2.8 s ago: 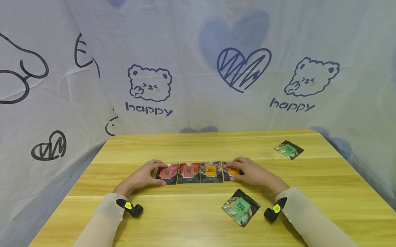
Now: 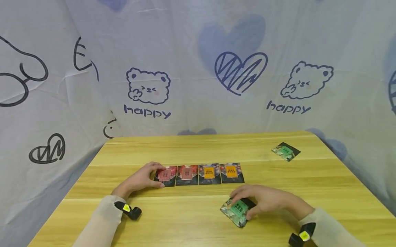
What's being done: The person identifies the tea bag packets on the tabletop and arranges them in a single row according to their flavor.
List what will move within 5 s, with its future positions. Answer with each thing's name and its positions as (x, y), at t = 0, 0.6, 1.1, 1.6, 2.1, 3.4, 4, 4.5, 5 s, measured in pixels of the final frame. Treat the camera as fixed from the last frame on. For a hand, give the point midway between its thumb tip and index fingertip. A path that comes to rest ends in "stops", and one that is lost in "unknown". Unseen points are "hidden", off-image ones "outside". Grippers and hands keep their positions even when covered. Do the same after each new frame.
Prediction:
green tea bag packet: (238, 210) (241, 211) (245, 214) (253, 212) (262, 208) (266, 192) (266, 185) (261, 179) (257, 174)
right hand: (235, 207) (236, 207) (239, 212) (246, 210) (255, 205) (258, 188) (257, 181) (253, 175) (249, 169)

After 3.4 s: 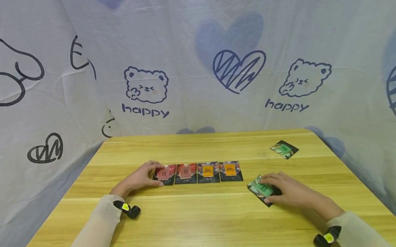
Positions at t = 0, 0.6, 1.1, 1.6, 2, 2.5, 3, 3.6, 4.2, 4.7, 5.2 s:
green tea bag packet: (265, 190) (264, 183) (260, 177) (255, 172) stops
right hand: (256, 187) (255, 179) (252, 173) (248, 168) (246, 166) (244, 166) (245, 165) (253, 159) (263, 152) (267, 148) (270, 143)

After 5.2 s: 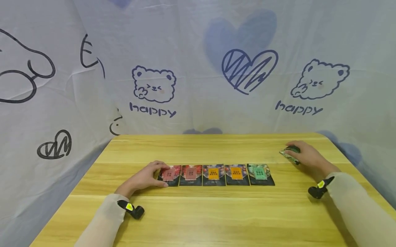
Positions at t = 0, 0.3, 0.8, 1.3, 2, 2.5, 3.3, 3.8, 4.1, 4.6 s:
green tea bag packet: (294, 154) (294, 155) (293, 159) (294, 162) (291, 171) (289, 172) (288, 171) (288, 172) (286, 174) hidden
right hand: (279, 147) (281, 149) (283, 153) (283, 156) (282, 164) (280, 164) (280, 164) (278, 166) (276, 167) unknown

